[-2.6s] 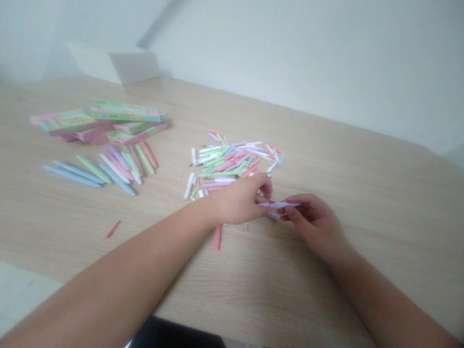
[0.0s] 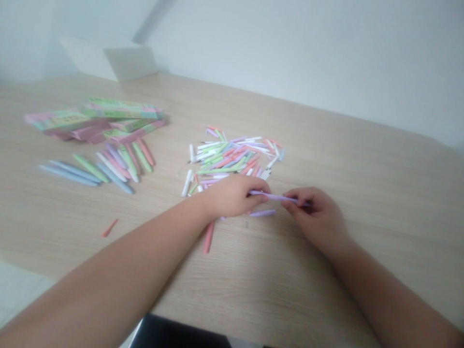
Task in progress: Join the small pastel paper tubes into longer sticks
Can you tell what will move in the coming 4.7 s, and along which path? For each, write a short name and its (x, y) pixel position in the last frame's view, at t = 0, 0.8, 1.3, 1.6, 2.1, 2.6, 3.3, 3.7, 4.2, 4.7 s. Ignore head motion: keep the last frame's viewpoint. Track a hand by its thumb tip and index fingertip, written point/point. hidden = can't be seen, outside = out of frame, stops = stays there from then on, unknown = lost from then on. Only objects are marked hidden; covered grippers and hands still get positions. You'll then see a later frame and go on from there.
purple tapered pen tip tube: (293, 201) (284, 202) (290, 201) (285, 199) (284, 202) (287, 200) (289, 203) (292, 200) stops
right hand: (284, 201)/(297, 207) (286, 197)/(293, 202) (288, 204)/(286, 206) (290, 202)/(289, 203) (289, 202)/(288, 210) (294, 203)/(295, 215) (295, 200)/(300, 216) (298, 201)/(296, 207) (297, 202)/(297, 208) (293, 204)/(291, 202)

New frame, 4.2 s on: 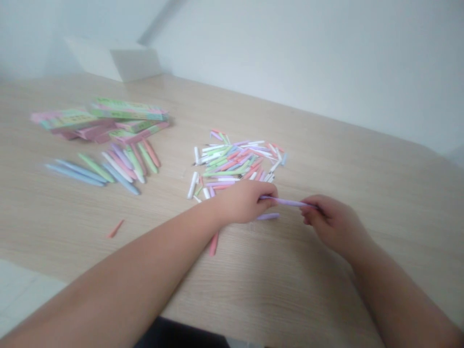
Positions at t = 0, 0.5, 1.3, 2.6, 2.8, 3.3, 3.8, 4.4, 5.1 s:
purple pen barrel tube: (271, 199) (270, 199) (273, 200) (273, 197) (269, 194) (263, 192) (271, 188) (266, 181) (265, 180)
purple tapered pen tip tube: (296, 204) (298, 205) (293, 206) (295, 213) (296, 208) (295, 207) (288, 204) stops
left hand: (275, 201)/(274, 205) (275, 200)/(271, 205) (275, 201)/(273, 205) (273, 205)/(264, 203) (264, 199)/(259, 200) (252, 193)/(253, 191) (282, 207)/(273, 206) (279, 203)/(273, 203) (282, 204)/(274, 202)
right hand: (301, 207)/(301, 212) (297, 209)/(295, 206) (298, 207)/(296, 207) (284, 212)/(282, 211) (288, 209)/(281, 201) (287, 206)/(286, 203) (288, 212)/(279, 205) (293, 211)/(283, 204) (301, 204)/(289, 197)

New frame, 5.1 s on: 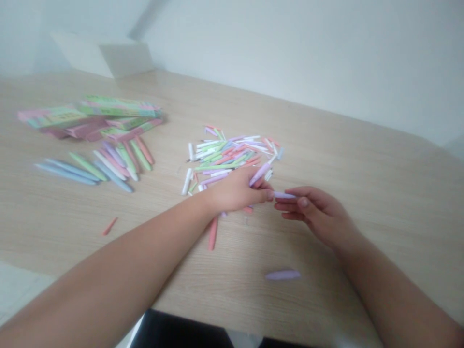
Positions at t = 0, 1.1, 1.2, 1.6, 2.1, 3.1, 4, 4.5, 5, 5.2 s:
purple pen barrel tube: (260, 174) (254, 166) (253, 165) (248, 162) (250, 166) (252, 163) (269, 193) (259, 179) (261, 179) (263, 179)
purple tapered pen tip tube: (285, 196) (275, 182) (275, 182) (275, 182) (267, 180) (265, 175) hidden hidden hidden hidden
purple pen cap tube: (283, 276) (296, 232) (296, 212) (271, 188) (270, 189) (267, 194) (267, 194) (267, 194) (284, 213) (284, 215)
thin white pen refill: (271, 194) (262, 191) (262, 191) (258, 203) stops
small pink clip piece: (212, 129) (212, 129) (212, 129) (212, 129) (212, 129) (212, 129) (212, 129) (204, 106) (260, 82) (260, 82)
small green clip piece: hidden hidden hidden hidden hidden (217, 130) (218, 132) (232, 122) (245, 112) (245, 112)
left hand: (276, 197)/(269, 195) (265, 185)/(261, 183) (264, 184)/(261, 182) (258, 176)/(253, 177) (258, 180)/(253, 181) (256, 170)/(249, 172) (270, 177)/(253, 190) (272, 175)/(255, 182) (268, 182)/(255, 182) (262, 182)/(255, 184)
right hand: (295, 196)/(284, 190) (295, 235)/(294, 237) (295, 208)/(296, 214) (279, 166)/(276, 167) (269, 185)/(266, 180) (271, 178)/(270, 177) (224, 132)/(222, 133) (216, 121)/(216, 121) (291, 213)/(292, 195) (283, 225)/(283, 208)

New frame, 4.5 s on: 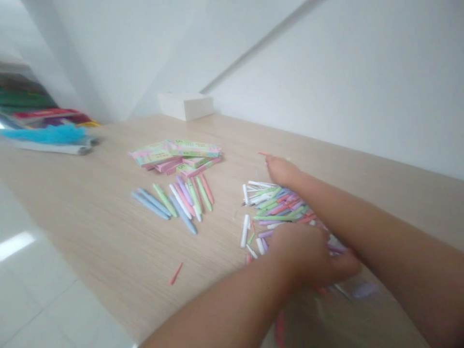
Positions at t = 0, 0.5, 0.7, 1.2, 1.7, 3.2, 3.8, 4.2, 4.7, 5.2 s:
purple pen barrel tube: (336, 251) (343, 254) (345, 255) (331, 237) (330, 246) (327, 250) (323, 240) (321, 238) (323, 256) (325, 260)
purple tapered pen tip tube: hidden hidden hidden hidden (362, 260) (365, 268) (358, 256) (351, 268) (351, 271) (349, 275)
purple pen cap tube: (365, 290) (389, 320) (384, 319) (336, 258) (330, 259) stops
small pink clip piece: (263, 154) (321, 140) stops
small green clip piece: (285, 167) (296, 158) stops
left hand: (363, 257)/(325, 250) (359, 266)/(331, 254) (347, 261)/(330, 256) (328, 243)/(318, 240) (328, 250)/(324, 247) (323, 253)/(325, 248) (317, 243)/(313, 242) (315, 240)/(310, 239) (320, 264)/(312, 258) (313, 259)/(307, 258)
right hand: (269, 166)/(268, 164) (379, 309)/(374, 277) (367, 324)/(360, 293) (328, 263)/(317, 244) (344, 253)/(333, 244) (344, 260)/(340, 249) (355, 256)/(340, 242) (339, 266)/(329, 261) (339, 269)/(327, 263) (340, 271)/(320, 260)

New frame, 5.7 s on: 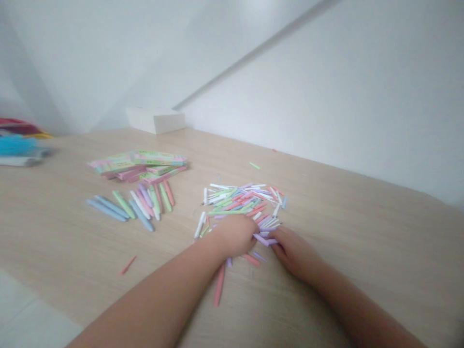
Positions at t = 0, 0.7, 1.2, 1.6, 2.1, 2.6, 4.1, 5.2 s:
purple pen barrel tube: (260, 239) (261, 233) (259, 229) (259, 220) (249, 214) (257, 226) (249, 218) (262, 232)
purple tapered pen tip tube: (273, 242) (273, 239) (276, 233) (280, 232) (290, 228) (280, 236) (288, 226) (279, 238)
thin white pen refill: hidden hidden hidden (269, 227) (271, 218) (270, 229) (270, 220) hidden
left hand: (253, 239)/(251, 239) (258, 235)/(256, 234) (256, 231)/(257, 233) (257, 223)/(257, 225) (250, 216)/(247, 219) (256, 228)/(254, 227) (259, 219)/(248, 228) (264, 236)/(259, 236)
right hand: (274, 244)/(267, 243) (276, 241)/(270, 240) (275, 236)/(270, 235) (277, 232)/(272, 235) (284, 228)/(282, 232) (276, 235)/(274, 239) (291, 227)/(286, 232) (274, 239)/(269, 237)

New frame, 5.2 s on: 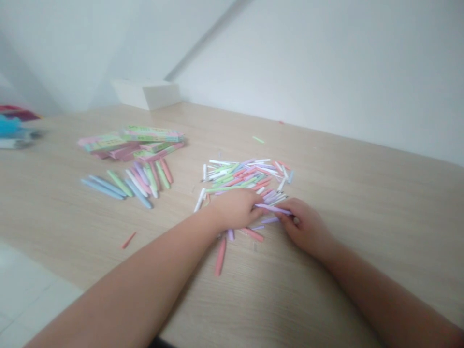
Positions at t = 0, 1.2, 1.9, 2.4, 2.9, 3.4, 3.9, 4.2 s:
purple pen barrel tube: (265, 207) (268, 209) (266, 207) (271, 209) (269, 201) (268, 179) (266, 193) (261, 201)
purple tapered pen tip tube: (283, 212) (286, 213) (280, 210) (281, 212) (286, 204) (287, 174) (286, 193) (277, 205)
purple pen cap tube: (269, 220) (269, 220) (269, 220) (269, 220) (269, 220) (286, 268) (291, 197) hidden
left hand: (267, 210)/(261, 210) (265, 211)/(262, 213) (266, 210)/(261, 213) (268, 211)/(264, 213) (265, 204)/(264, 206) (265, 186)/(268, 188) (265, 195)/(262, 200) (263, 202)/(260, 204)
right hand: (278, 213)/(273, 211) (283, 212)/(281, 214) (283, 211)/(280, 213) (285, 209)/(281, 218) (298, 241)/(303, 204) (283, 252)/(268, 232) (290, 196)/(293, 182) (275, 208)/(272, 206)

